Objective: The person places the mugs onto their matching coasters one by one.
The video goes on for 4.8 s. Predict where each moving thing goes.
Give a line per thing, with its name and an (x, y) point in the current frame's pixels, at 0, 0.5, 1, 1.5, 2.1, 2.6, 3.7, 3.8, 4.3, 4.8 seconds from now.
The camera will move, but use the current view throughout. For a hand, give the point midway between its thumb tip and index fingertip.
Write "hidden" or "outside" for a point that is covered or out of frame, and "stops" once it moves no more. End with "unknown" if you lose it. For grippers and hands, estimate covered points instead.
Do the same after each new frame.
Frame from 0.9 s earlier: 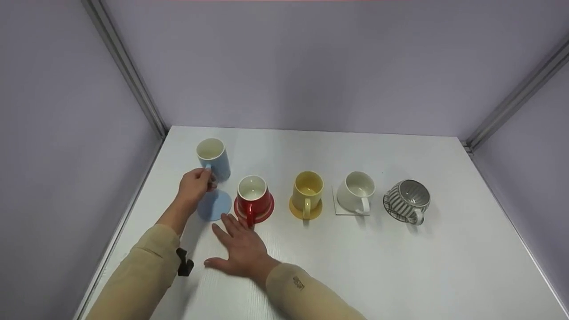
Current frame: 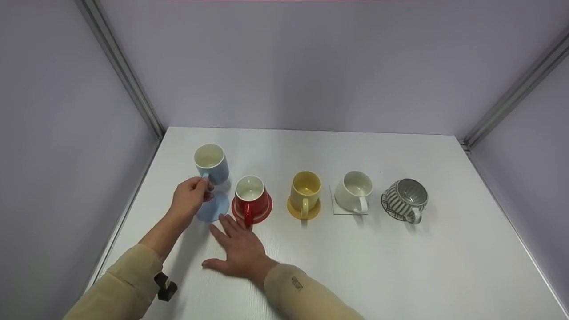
light blue mug: (212, 164) (210, 172) (206, 180) (203, 188) (203, 193) stops
left hand: (207, 183) (204, 192) (200, 200) (196, 207) (196, 212) stops

